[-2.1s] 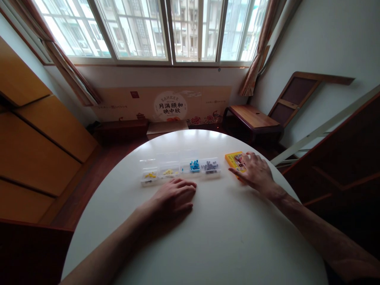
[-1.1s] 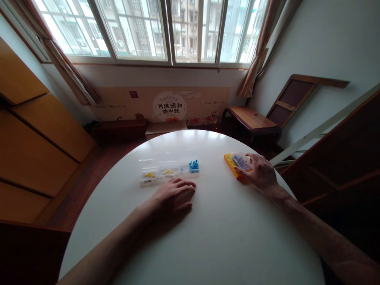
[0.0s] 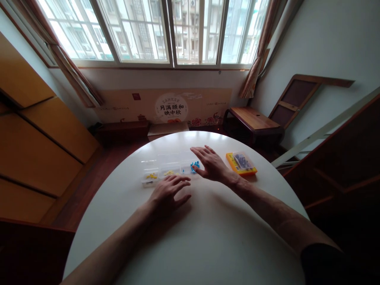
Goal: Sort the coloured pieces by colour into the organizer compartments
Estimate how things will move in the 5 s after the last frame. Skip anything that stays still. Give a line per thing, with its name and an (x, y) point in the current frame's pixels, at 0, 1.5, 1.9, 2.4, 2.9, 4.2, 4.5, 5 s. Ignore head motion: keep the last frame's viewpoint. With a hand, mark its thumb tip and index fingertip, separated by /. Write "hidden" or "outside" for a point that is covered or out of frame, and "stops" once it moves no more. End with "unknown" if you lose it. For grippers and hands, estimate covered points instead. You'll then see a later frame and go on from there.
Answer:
clear plastic box for blue pieces: (190, 169) (210, 170) (212, 168) (224, 167) stops
clear plastic box for pale yellow pieces: (170, 172) (170, 172) (170, 172) (170, 172) (170, 172) (181, 170) (181, 170) (191, 171)
bunch of blue pieces: (195, 167) (214, 174) (216, 171) (226, 169) stops
left hand: (188, 194)/(191, 186) (188, 188)/(190, 174) (189, 188)/(191, 176) (189, 188)/(192, 178) (182, 176)/(180, 158) (182, 175)/(182, 174) (181, 177)/(182, 173) (194, 179)/(190, 167)
right hand: (195, 166)/(189, 150) (216, 179)/(213, 170) (222, 178)/(208, 173) (226, 176)/(220, 170) (218, 201)/(208, 186) (220, 206)/(210, 190) (221, 207)/(211, 191) (227, 206)/(217, 190)

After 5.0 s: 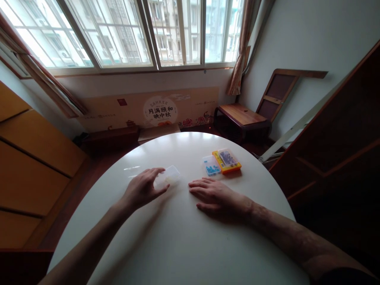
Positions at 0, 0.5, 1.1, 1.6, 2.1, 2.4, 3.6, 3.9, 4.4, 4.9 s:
clear plastic box for pale yellow pieces: (169, 176) (201, 161) (213, 159) (214, 157) (216, 157) (216, 160) (216, 160) (216, 160) (216, 160) hidden
clear plastic box for deep yellow pieces: (136, 182) (136, 182) (136, 182) (136, 182) (136, 182) (136, 182) (132, 185) (135, 186) (189, 191) (218, 159)
bunch of pale yellow pieces: hidden (202, 163) (213, 159) (214, 157) hidden hidden hidden hidden hidden hidden
left hand: (167, 184)/(164, 172) (197, 167)/(204, 154) (206, 159)/(216, 146) (211, 162)/(212, 151) (216, 162)/(214, 150) (205, 162)/(203, 152) (133, 191)/(136, 183) (137, 194)/(137, 186) (192, 201)/(186, 186) (203, 185)/(196, 161)
right hand: (198, 207)/(189, 193) (205, 205)/(195, 191) (207, 202)/(198, 189) (206, 201)/(196, 188) (205, 202)/(195, 188) (204, 203)/(194, 189) (197, 209)/(186, 194) (198, 210)/(187, 195) (196, 209)/(191, 184) (221, 161)/(217, 153)

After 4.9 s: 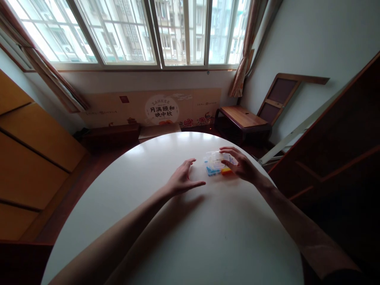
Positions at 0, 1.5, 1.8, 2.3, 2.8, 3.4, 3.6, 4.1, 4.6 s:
left hand: (204, 184)/(198, 160) (215, 172)/(208, 151) (196, 180)/(190, 159) (172, 213)/(169, 184) (178, 224)/(177, 189) (179, 224)/(178, 190) (179, 223)/(179, 190) (170, 215)/(176, 207) (164, 208)/(169, 197)
right hand: (223, 161)/(219, 153) (231, 167)/(230, 148) (237, 167)/(242, 148) (203, 209)/(197, 184) (192, 211)/(189, 185) (193, 212)/(190, 185) (193, 211)/(190, 185) (210, 180)/(204, 165) (214, 162)/(212, 153)

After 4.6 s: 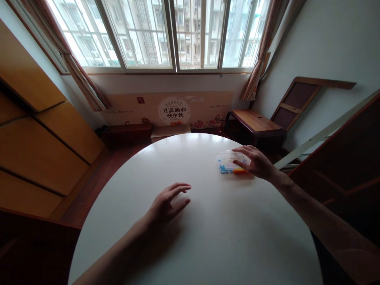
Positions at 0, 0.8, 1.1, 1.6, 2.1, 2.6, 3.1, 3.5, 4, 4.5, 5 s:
clear plastic box for pale yellow pieces: (229, 162) (229, 162) (229, 162) (229, 162) (229, 162) (225, 160) (225, 160) (220, 164) (190, 186) (179, 185) (183, 184)
clear plastic box for deep yellow pieces: (235, 158) (182, 186) (183, 187) (188, 190) (180, 185) (165, 177) (163, 178) (157, 178) stops
bunch of deep yellow pieces: hidden hidden (185, 190) (186, 200) stops
left hand: (187, 200)/(191, 191) (183, 190)/(184, 188) (180, 191)/(180, 180) (181, 200)/(190, 189) (174, 195)/(177, 181) (163, 185)/(159, 177) (162, 184)/(158, 175) (153, 179)/(150, 173) (186, 198)/(183, 181) (180, 193)/(178, 178) (178, 196)/(179, 174)
right hand: (234, 162)/(231, 153) (186, 190)/(182, 190) (191, 184)/(185, 182) (197, 184)/(189, 184) (190, 178)/(189, 173) (215, 164)/(222, 151) (221, 165)/(223, 151) (216, 169)/(216, 157) (188, 197)/(185, 185) (186, 195)/(175, 187) (197, 182)/(189, 176)

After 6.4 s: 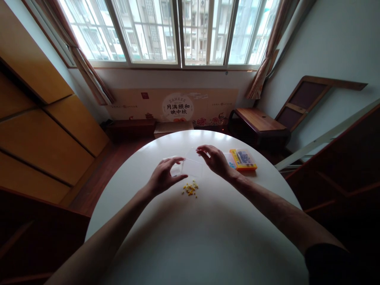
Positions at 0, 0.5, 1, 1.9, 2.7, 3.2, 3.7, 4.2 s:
clear plastic box for blue pieces: (230, 162) (230, 162) (230, 162) (230, 164) (225, 165) (225, 166) (205, 176) (193, 182)
bunch of blue pieces: (227, 166) (227, 166) (227, 166) (229, 166) (224, 168) (224, 169) (205, 181) (196, 186)
left hand: (187, 176)/(184, 160) (180, 183)/(183, 171) (181, 187)/(184, 173) (183, 184)/(186, 172) (175, 174)/(183, 170) (173, 172)/(177, 171) (196, 190)/(192, 167) (194, 193)/(190, 170)
right hand: (198, 152)/(197, 152) (184, 153)/(184, 154) (186, 150)/(181, 147) (228, 173)/(218, 154) (225, 175)/(213, 156) (224, 175)/(212, 157) (210, 190)/(198, 159) (200, 199)/(187, 167)

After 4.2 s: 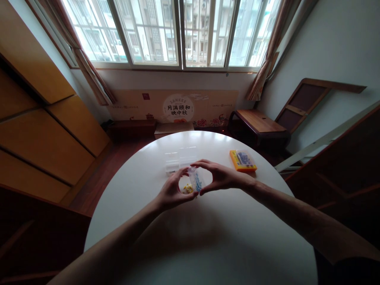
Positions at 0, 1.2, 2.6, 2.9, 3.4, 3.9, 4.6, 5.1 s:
clear plastic box for blue pieces: (195, 180) (190, 183) (187, 179) (190, 177) (193, 176) (195, 180) (199, 167) (209, 158)
bunch of blue pieces: (198, 184) (192, 185) (187, 182) (190, 179) (192, 183) (193, 188) stops
left hand: (195, 192)/(192, 169) (191, 190)/(187, 167) (182, 191)/(186, 166) (181, 187)/(187, 167) (188, 190)/(189, 168) (179, 190)/(191, 180) (189, 182)/(188, 163) (188, 187)/(189, 174)
right hand: (201, 197)/(189, 166) (192, 174)/(194, 181) (201, 179)/(195, 172) (206, 177)/(202, 171) (203, 175)/(204, 174) (207, 181)/(207, 181) (213, 161)/(211, 159) (211, 147)/(206, 146)

